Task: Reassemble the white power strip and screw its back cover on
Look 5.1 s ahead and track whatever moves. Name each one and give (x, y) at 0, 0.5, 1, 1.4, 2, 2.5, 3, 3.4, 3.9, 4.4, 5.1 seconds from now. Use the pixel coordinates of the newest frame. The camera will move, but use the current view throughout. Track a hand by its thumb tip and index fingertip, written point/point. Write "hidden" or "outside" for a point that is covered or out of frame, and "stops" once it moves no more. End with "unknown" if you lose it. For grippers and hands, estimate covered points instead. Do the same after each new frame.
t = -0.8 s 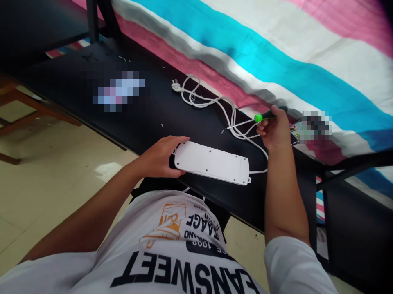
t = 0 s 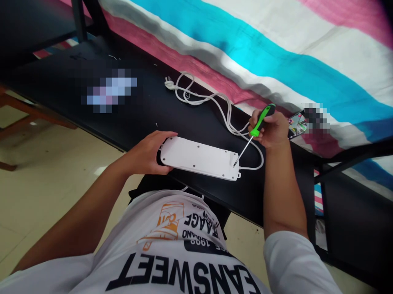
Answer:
green and black screwdriver: (256, 131) (252, 139) (249, 143) (253, 128) (186, 123) (192, 123) (250, 150) (256, 167) (253, 164) (255, 165) (276, 148)
white power strip: (200, 159) (199, 158) (199, 159) (201, 159) (203, 163) (204, 163) (198, 153) (194, 150) stops
small dark screw: hidden hidden hidden hidden (157, 121) (158, 121) (210, 142) (216, 171) (216, 164) (216, 167) (230, 157)
left hand: (170, 166)/(177, 136) (170, 166)/(177, 136) (171, 166)/(177, 136) (171, 166)/(178, 136) (176, 172)/(183, 141) (176, 172)/(183, 141) (168, 158)/(178, 129) (163, 154)/(173, 125) stops
right hand: (266, 118)/(258, 121) (261, 126)/(253, 130) (255, 135)/(246, 137) (262, 116)/(256, 119) (191, 132)/(189, 121) (200, 132)/(196, 120) (268, 153)/(258, 147) (267, 165)/(261, 161) (265, 164)/(259, 159) (266, 165)/(260, 160) (294, 157)/(284, 147)

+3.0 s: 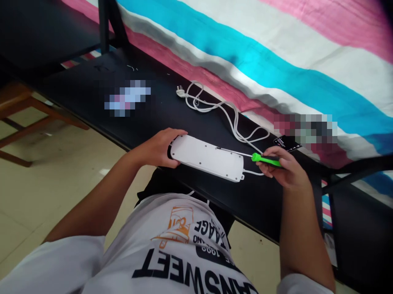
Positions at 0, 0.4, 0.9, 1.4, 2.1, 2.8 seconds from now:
green and black screwdriver: (258, 158) (263, 174) (260, 171) (262, 172) (284, 157) (289, 155)
small dark screw: (218, 148) (223, 176) (223, 170) (223, 172) (237, 164) (251, 155)
right hand: (276, 161)/(265, 155) (274, 173)/(268, 169) (272, 172)/(266, 167) (273, 173)/(267, 168) (301, 166)/(291, 156) (306, 149)/(298, 153)

